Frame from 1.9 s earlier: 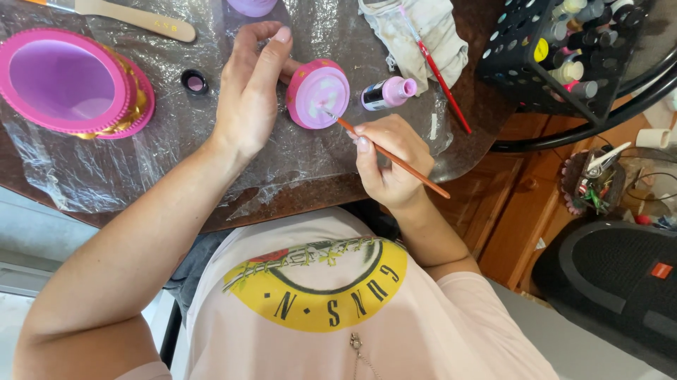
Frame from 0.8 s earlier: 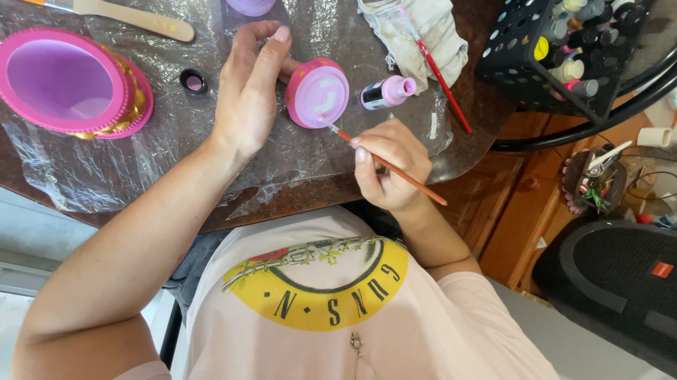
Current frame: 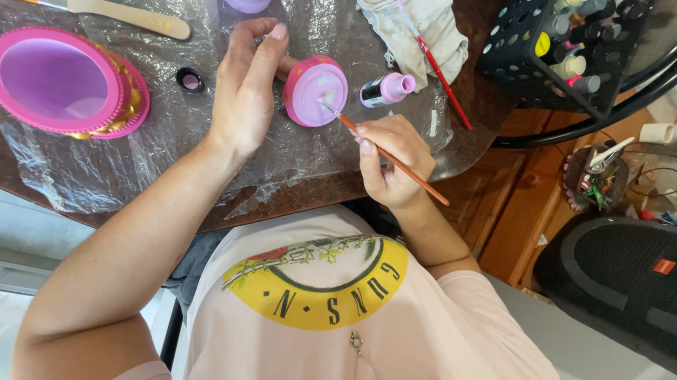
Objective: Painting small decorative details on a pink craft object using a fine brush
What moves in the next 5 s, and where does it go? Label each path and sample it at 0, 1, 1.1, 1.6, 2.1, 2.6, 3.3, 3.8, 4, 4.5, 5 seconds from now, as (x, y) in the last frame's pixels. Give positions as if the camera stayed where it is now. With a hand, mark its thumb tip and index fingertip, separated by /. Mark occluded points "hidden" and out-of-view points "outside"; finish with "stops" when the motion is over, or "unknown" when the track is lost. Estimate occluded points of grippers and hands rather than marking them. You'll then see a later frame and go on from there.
fine paintbrush with orange-brown handle: (385, 153) (391, 155) (390, 148) (413, 128) (393, 155) (380, 143) (393, 114) (395, 111) (398, 114) (401, 142) (381, 148)
right hand: (367, 139)/(362, 131) (372, 139)/(366, 136) (376, 135)/(368, 128) (403, 117)/(395, 112) (378, 139)/(371, 134) (367, 132)/(359, 122) (396, 107)/(395, 114) (396, 104)/(397, 113) (400, 106)/(399, 115) (397, 144)/(394, 130) (381, 151)/(370, 131)

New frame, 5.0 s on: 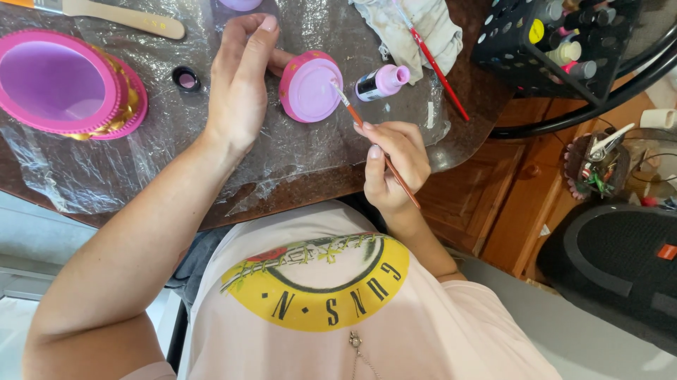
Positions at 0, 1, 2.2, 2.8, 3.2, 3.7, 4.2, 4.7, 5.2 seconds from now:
fine paintbrush with orange-brown handle: (376, 145) (377, 146) (374, 151) (367, 141) (363, 149) (380, 156) (375, 151) (384, 157) (390, 156)
right hand: (376, 147)/(364, 128) (379, 147)/(366, 131) (371, 144)/(354, 134) (367, 142)/(353, 125) (362, 148)/(345, 135) (377, 149)/(361, 141) (372, 148)/(355, 138) (381, 148)/(363, 142) (388, 150)/(369, 142)

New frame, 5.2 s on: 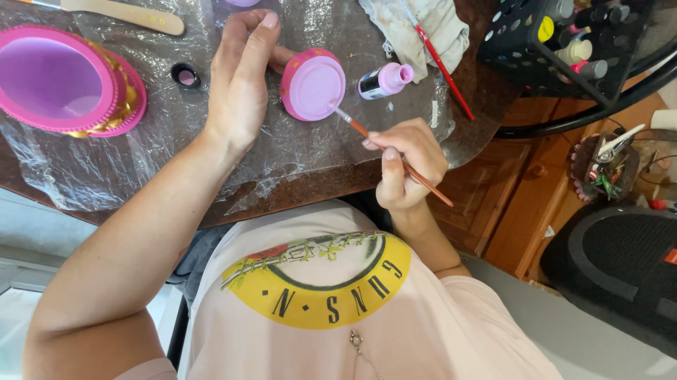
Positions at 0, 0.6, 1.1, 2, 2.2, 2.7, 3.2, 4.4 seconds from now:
fine paintbrush with orange-brown handle: (392, 155) (397, 156) (372, 131) (374, 136) (378, 135) (371, 147) (425, 47) (336, 37)
left hand: (271, 21)/(276, 25) (270, 20)/(276, 23) (271, 20)/(277, 24) (269, 21)/(277, 29) (271, 22)/(278, 29) (269, 24)/(277, 28) (270, 23)/(278, 28) (260, 46)/(276, 24)
right hand: (391, 149)/(371, 141) (396, 148)/(377, 140) (370, 133)/(356, 120) (375, 134)/(358, 120) (378, 133)/(361, 122) (366, 144)/(348, 132) (384, 49)/(376, 57) (306, 55)/(309, 62)

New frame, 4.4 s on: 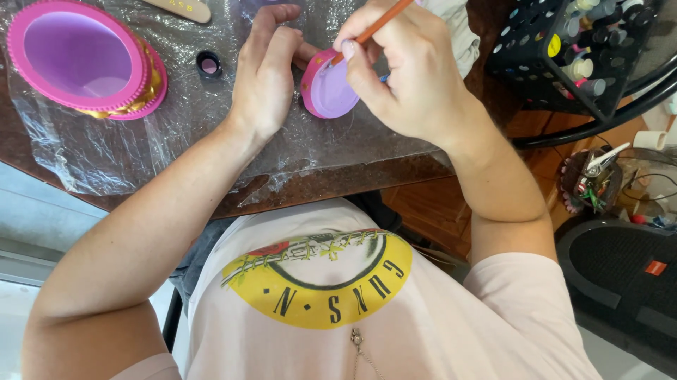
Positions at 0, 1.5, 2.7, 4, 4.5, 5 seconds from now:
fine paintbrush with orange-brown handle: (376, 26) (410, 42) (386, 170) (504, 140) hidden hidden
left hand: (291, 33)/(305, 14) (290, 39)/(302, 20) (291, 36)/(302, 18) (293, 29)/(308, 11) (350, 184)/(357, 135) (294, 298)/(308, 245)
right hand: (346, 42)/(345, 49) (365, 49)/(357, 51) (377, 159)/(369, 157) (504, 134)/(512, 138) unknown

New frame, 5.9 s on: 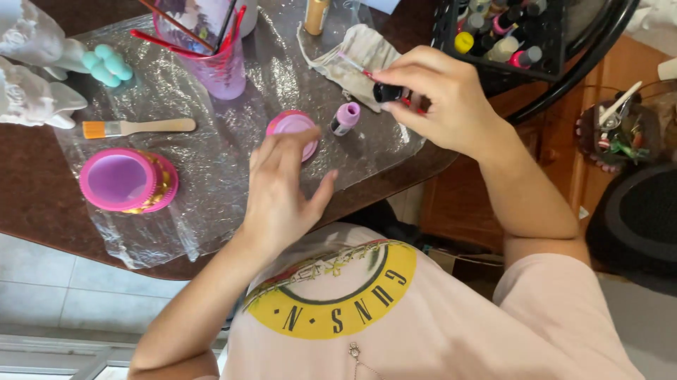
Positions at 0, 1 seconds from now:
small black paint bottle cap: (388, 92) (333, 106)
left hand: (331, 172)/(318, 136) (345, 120)/(303, 60)
right hand: (380, 105)/(374, 77) (340, 125)/(352, 87)

